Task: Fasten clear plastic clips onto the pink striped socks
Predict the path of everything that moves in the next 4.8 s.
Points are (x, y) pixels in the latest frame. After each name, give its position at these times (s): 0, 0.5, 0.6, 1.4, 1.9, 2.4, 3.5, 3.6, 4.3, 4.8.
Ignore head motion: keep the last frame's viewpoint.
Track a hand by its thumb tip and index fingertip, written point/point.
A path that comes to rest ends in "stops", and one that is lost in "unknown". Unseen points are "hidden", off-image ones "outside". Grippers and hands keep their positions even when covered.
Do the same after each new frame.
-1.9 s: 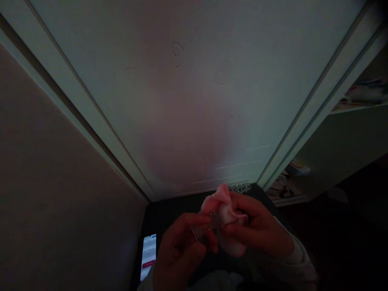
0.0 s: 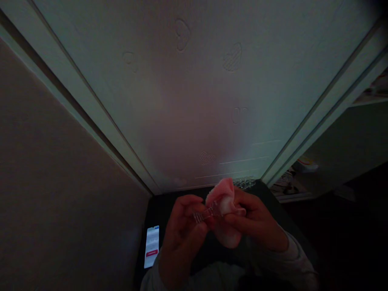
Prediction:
pink sock: (226, 208) (218, 197) (221, 195) (219, 204) (217, 222) (223, 218) (221, 236) (217, 239) (210, 232) (217, 243)
clear plastic clip: (206, 213) (203, 202) (202, 202) (207, 203) (209, 212) (219, 210) (212, 234) (205, 235) (197, 227) (204, 235)
left hand: (203, 223)/(200, 202) (196, 207)/(197, 206) (198, 208)/(197, 206) (202, 211)/(203, 209) (210, 217)/(213, 212) (217, 212)/(209, 230) (210, 237)/(210, 237) (202, 238)/(205, 236) (197, 226)/(195, 223) (198, 231)/(199, 225)
right hand: (222, 216)/(229, 221) (217, 206)/(219, 205) (220, 204)/(221, 204) (226, 193)/(225, 200) (220, 200)/(210, 204) (228, 193)/(219, 201) (216, 221)/(217, 227) (211, 227)/(212, 230) (211, 228)/(207, 215) (212, 235)/(208, 227)

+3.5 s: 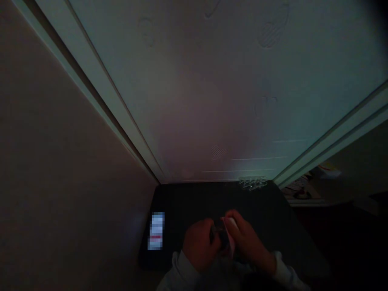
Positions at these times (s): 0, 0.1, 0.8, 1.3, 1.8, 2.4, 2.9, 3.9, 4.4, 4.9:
pink sock: (229, 234) (224, 236) (218, 229) (225, 240) (229, 240) (224, 234) (219, 236) (223, 247) (226, 252) (226, 251)
clear plastic clip: (219, 230) (211, 230) (204, 221) (211, 230) (212, 227) (209, 230) (205, 234) (210, 234) (213, 236) (212, 231)
left hand: (216, 233)/(216, 232) (207, 232)/(211, 231) (204, 220)/(202, 217) (206, 226)/(206, 220) (207, 226)/(210, 217) (202, 217)/(206, 232) (200, 228)/(204, 222) (203, 220)/(204, 228) (205, 221)/(205, 230) (204, 218)/(205, 222)
right hand: (224, 219)/(224, 224) (219, 224)/(219, 226) (220, 225)/(215, 211) (220, 232)/(216, 223) (221, 232)/(222, 241) (221, 233)/(219, 240) (218, 237)/(217, 247) (215, 237)/(219, 242) (212, 239)/(221, 243) (210, 239)/(214, 248)

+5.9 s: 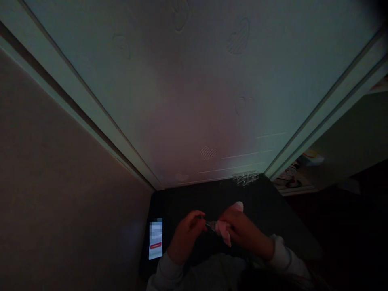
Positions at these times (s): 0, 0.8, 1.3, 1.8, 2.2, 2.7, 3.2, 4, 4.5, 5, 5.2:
pink sock: (224, 230) (225, 226) (222, 231) (224, 232) (224, 233) (224, 233) (223, 236) (220, 238) (222, 238) (221, 239) (219, 240)
clear plastic clip: (210, 225) (211, 220) (209, 229) (211, 228) (211, 229) (211, 228) (210, 230) (207, 234) (208, 233) (208, 231) (206, 228)
left hand: (205, 221)/(206, 216) (204, 218)/(202, 211) (204, 220)/(204, 224) (204, 224)/(204, 221) (205, 227)/(205, 223) (205, 231)/(206, 225) (206, 236)/(207, 231) (201, 228)/(201, 227) (203, 235)/(204, 225) (203, 236)/(205, 224) (201, 231)/(200, 218)
right hand: (225, 226)/(221, 230) (226, 225)/(220, 224) (225, 229)/(218, 230) (225, 229)/(218, 229) (225, 232)/(218, 230) (225, 230)/(216, 222) (223, 233)/(218, 235) (221, 235)/(214, 236) (222, 236)/(216, 237) (221, 236)/(217, 237) (217, 234)/(216, 237)

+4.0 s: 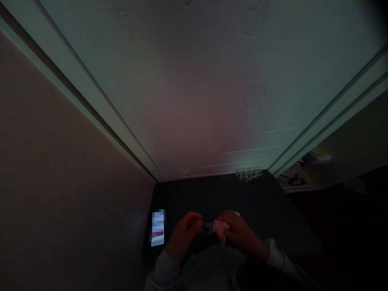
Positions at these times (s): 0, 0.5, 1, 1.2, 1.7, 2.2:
left hand: (202, 220)/(203, 219) (205, 227)/(206, 218) (205, 228)/(206, 217) (203, 223)/(202, 211) (208, 225)/(204, 232) (203, 213)/(202, 236)
right hand: (222, 227)/(215, 228) (223, 229)/(218, 229) (222, 228)/(218, 229) (218, 226)/(218, 229) (214, 225)/(221, 237) (219, 228)/(219, 232)

